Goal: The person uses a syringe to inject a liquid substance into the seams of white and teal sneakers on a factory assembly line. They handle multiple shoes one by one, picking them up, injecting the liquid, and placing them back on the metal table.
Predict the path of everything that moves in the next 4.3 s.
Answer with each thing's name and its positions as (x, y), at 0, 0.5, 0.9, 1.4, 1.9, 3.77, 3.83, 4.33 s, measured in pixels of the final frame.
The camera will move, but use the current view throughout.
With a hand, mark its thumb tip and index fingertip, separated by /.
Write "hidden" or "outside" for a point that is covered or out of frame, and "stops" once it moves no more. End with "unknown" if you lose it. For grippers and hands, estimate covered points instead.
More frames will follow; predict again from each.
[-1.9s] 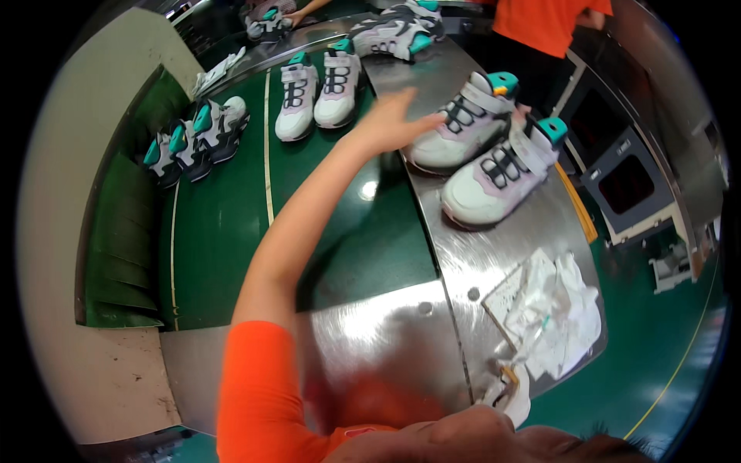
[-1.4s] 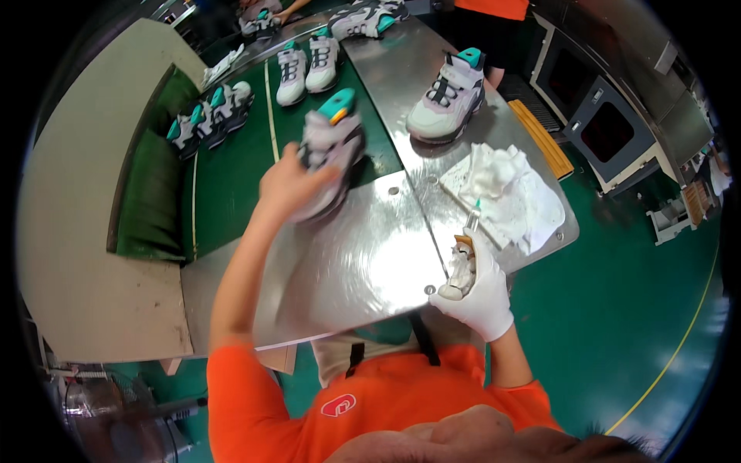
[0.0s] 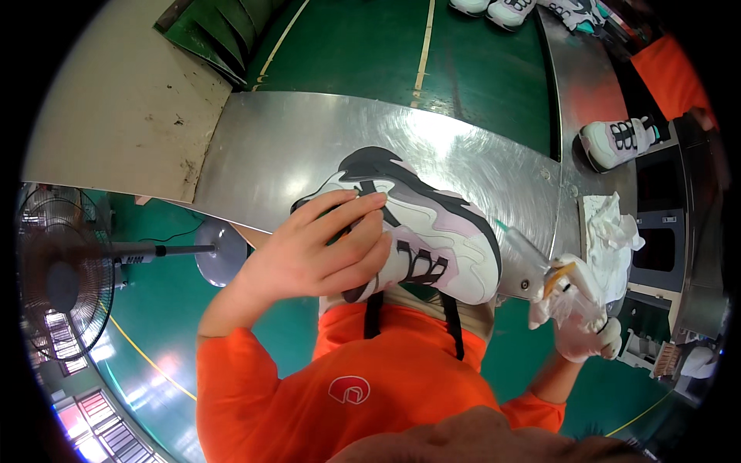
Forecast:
white and teal sneaker: (411, 229) (411, 224) (411, 219) (416, 222) (416, 225) (445, 229) (444, 228) (442, 218)
syringe with teal tip: (550, 275) (516, 232) (518, 231) (530, 240) (549, 270) (488, 322) (487, 320) (479, 315)
right hand: (613, 329)/(557, 259) (605, 272)/(507, 210) (612, 274)/(510, 216) (631, 284)/(524, 226) (636, 348)/(562, 266) (460, 384)/(492, 317) (458, 384)/(490, 318) (461, 374)/(479, 310)

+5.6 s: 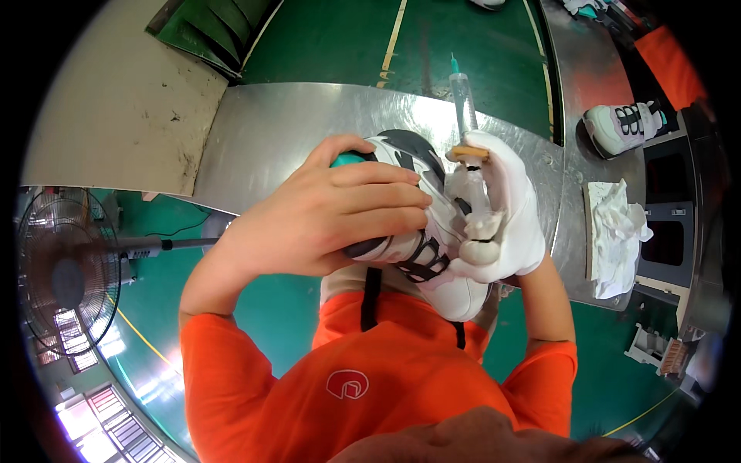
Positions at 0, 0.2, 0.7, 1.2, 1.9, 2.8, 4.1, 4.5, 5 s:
white and teal sneaker: (415, 222) (425, 227) (427, 231) (433, 238) (442, 208) (498, 270) (528, 267) (478, 187) (452, 169)
syringe with teal tip: (469, 148) (517, 134) (496, 86) (577, 127) (590, 286) (601, 282) (607, 263) (570, 216) (555, 207)
left hand: (371, 237)/(416, 220) (370, 242)/(413, 221) (368, 244)/(408, 221) (360, 247)/(400, 220) (378, 235)/(397, 181) (489, 203)/(528, 138) (520, 176)/(527, 121) (461, 106)/(470, 77) (429, 80)/(438, 62)
right hand: (460, 249)/(472, 138) (495, 217)/(517, 117) (460, 150)/(483, 84) (525, 179)/(571, 122) (549, 313)/(598, 272) (571, 301)/(604, 266) (617, 298)/(611, 233) (587, 244)/(568, 193) (564, 229)/(552, 194)

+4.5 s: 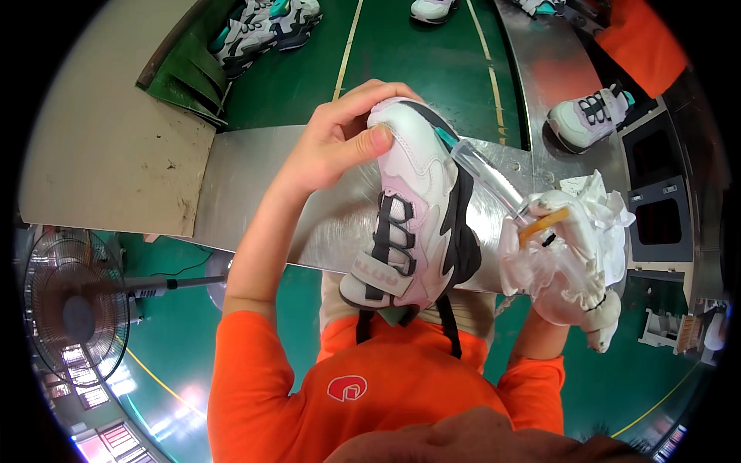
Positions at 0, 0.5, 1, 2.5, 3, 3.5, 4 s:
white and teal sneaker: (411, 208) (404, 199) (411, 195) (420, 109) (454, 14) (449, 20) (449, 20)
white and teal sneaker: (588, 118) (588, 118) (588, 118) (588, 118) (588, 118) (589, 111) (438, 210)
syringe with teal tip: (530, 218) (515, 212) (572, 183) (549, 254) (550, 260) (549, 242) (541, 277)
left hand: (395, 137)/(414, 105) (376, 116)/(392, 93) (386, 119)/(392, 93) (392, 36)/(391, 51) (425, 21)/(429, 36) (582, 134)/(560, 86) (440, 292)/(437, 234)
right hand: (549, 242)/(528, 196) (526, 231)/(513, 200) (526, 236)/(569, 212) (511, 259)/(569, 232) (498, 273)/(561, 247) (508, 249)/(561, 225) (499, 300)/(546, 259)

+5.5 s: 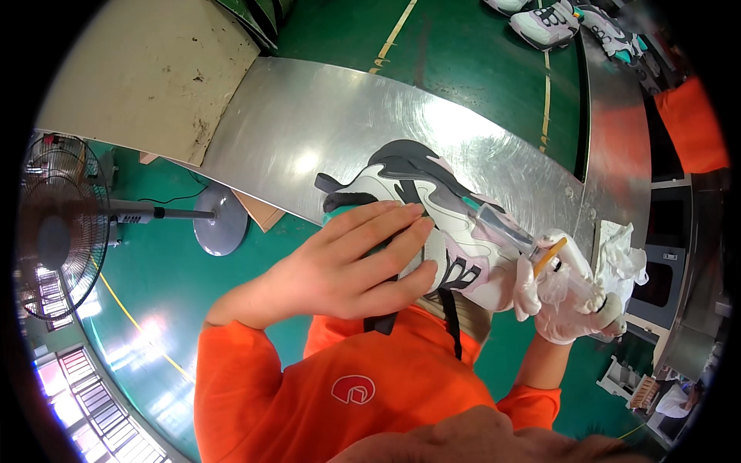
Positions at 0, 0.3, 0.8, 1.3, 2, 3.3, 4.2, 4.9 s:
white and teal sneaker: (428, 226) (446, 225) (462, 236) (458, 227) (443, 218) (454, 224) (457, 227) (448, 224)
syringe with teal tip: (535, 250) (598, 272) (599, 333) (590, 314) (544, 245) (565, 260) (521, 152) (497, 147)
left hand: (405, 266)/(425, 261) (403, 266)/(423, 261) (391, 260)/(417, 241) (403, 254)/(428, 249) (415, 248)/(438, 247) (415, 263)/(434, 247) stops
right hand: (601, 300)/(540, 269) (631, 360)/(616, 346) (607, 388)/(587, 387) (610, 378)/(597, 302) (613, 292)/(521, 219) (650, 321)/(556, 243) (486, 183)/(515, 135) (475, 187)/(489, 126)

